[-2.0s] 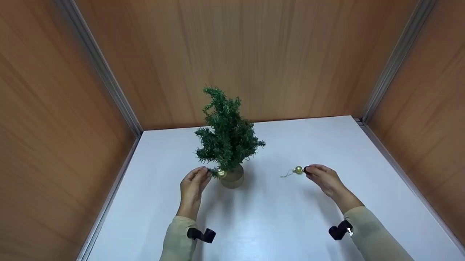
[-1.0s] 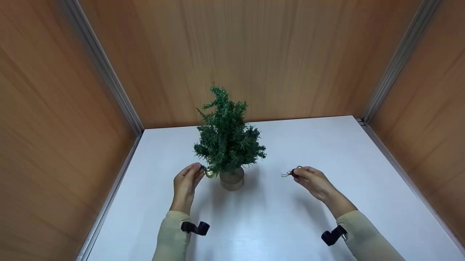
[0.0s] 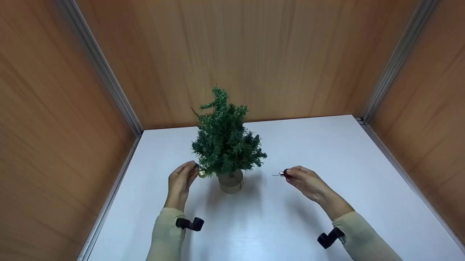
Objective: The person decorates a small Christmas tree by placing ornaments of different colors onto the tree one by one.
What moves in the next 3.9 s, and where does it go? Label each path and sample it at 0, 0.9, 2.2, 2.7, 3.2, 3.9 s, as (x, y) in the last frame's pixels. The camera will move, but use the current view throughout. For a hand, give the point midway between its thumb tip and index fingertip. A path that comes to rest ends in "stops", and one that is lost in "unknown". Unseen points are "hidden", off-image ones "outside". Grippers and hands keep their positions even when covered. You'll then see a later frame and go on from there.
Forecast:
red ball ornament: (287, 173) (285, 170) (273, 172) (267, 172) (261, 172) (255, 174)
left hand: (190, 162) (191, 164) (191, 167) (191, 167) (191, 169) (191, 176)
right hand: (284, 172) (283, 168) (271, 169) (265, 170) (260, 170) (253, 171)

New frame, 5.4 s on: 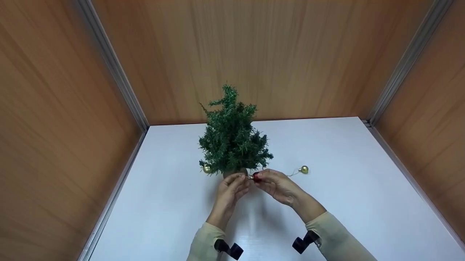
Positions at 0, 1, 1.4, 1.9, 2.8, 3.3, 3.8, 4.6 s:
red ball ornament: (257, 177) (255, 183) (249, 184) (249, 186) (251, 188) (248, 190) (248, 191) (244, 188)
right hand: (255, 175) (253, 180) (250, 181) (247, 176) (247, 179) (246, 179) (243, 178) (239, 173)

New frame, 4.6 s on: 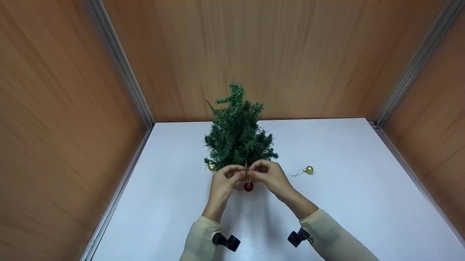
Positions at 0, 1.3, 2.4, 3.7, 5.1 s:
red ball ornament: (248, 186) (239, 167) stops
left hand: (241, 170) (226, 156) (224, 150) (227, 155) (227, 163)
right hand: (244, 171) (237, 156) (237, 149) (239, 155) (278, 152)

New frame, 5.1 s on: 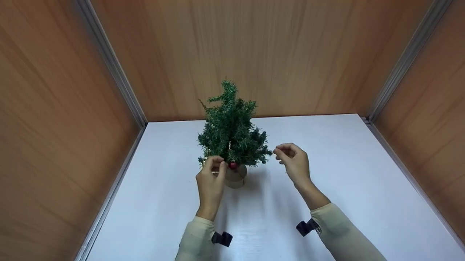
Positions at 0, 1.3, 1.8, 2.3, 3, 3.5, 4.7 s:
gold ball ornament: (303, 166) (303, 166) (303, 166) (304, 165) (304, 163) (303, 164) (302, 157)
left hand: (221, 161) (207, 166) stops
right hand: (272, 149) (300, 155) (301, 161) (302, 164) (299, 164) (297, 166) (292, 158)

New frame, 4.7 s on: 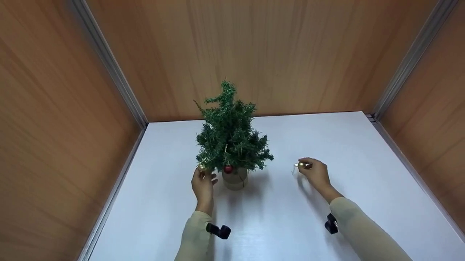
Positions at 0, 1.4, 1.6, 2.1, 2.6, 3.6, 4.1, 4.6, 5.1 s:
gold ball ornament: (301, 165) (300, 162) (301, 161) (301, 160) (300, 160) (299, 161) (295, 162) (287, 165) (281, 170)
left hand: (204, 165) (205, 166) (206, 167) (205, 167) (205, 169) (224, 179) (238, 179) (256, 181) (267, 177)
right hand: (296, 164) (294, 160) (294, 159) (296, 159) (294, 159) (293, 160) (288, 161) (281, 163) (275, 168)

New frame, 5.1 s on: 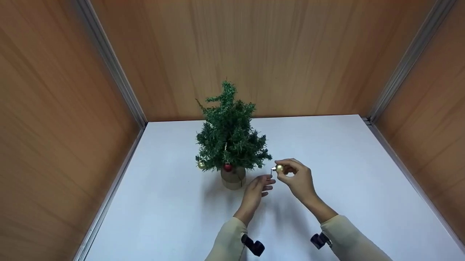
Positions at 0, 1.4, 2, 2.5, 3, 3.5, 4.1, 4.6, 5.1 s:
gold ball ornament: (280, 169) (281, 169) (281, 170) (279, 177) (272, 184) (265, 186) stops
right hand: (273, 167) (275, 168) (275, 169) (273, 175) (268, 181) (267, 183) (264, 178) stops

